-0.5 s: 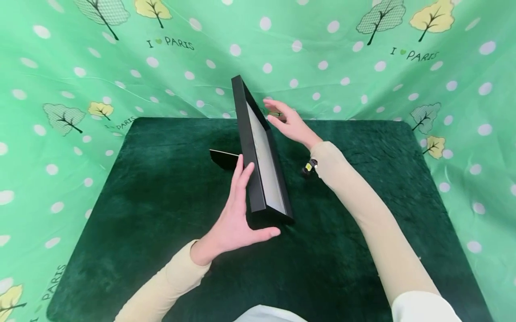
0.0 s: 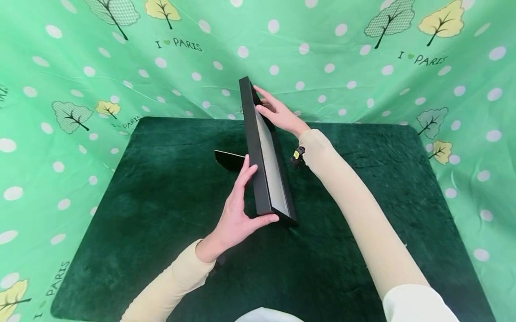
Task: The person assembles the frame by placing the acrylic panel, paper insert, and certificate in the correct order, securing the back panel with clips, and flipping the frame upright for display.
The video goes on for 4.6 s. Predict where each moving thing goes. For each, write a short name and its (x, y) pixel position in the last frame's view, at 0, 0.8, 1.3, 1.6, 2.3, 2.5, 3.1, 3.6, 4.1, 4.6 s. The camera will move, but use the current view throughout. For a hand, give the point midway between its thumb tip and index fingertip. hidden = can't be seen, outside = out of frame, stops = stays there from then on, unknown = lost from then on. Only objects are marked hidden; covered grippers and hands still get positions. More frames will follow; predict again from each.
black picture frame with certificate: (268, 156) (271, 155) (282, 154) (285, 148) (284, 145) (286, 143) (286, 148) (287, 148) (286, 148) hidden
left hand: (264, 193) (247, 186) (233, 161) (220, 132) (212, 102) (214, 96) (213, 105) (212, 122) (211, 120) unknown
right hand: (254, 95) (283, 88) (323, 89) (341, 96) (354, 118) (357, 123) (357, 135) (356, 136) (354, 138) unknown

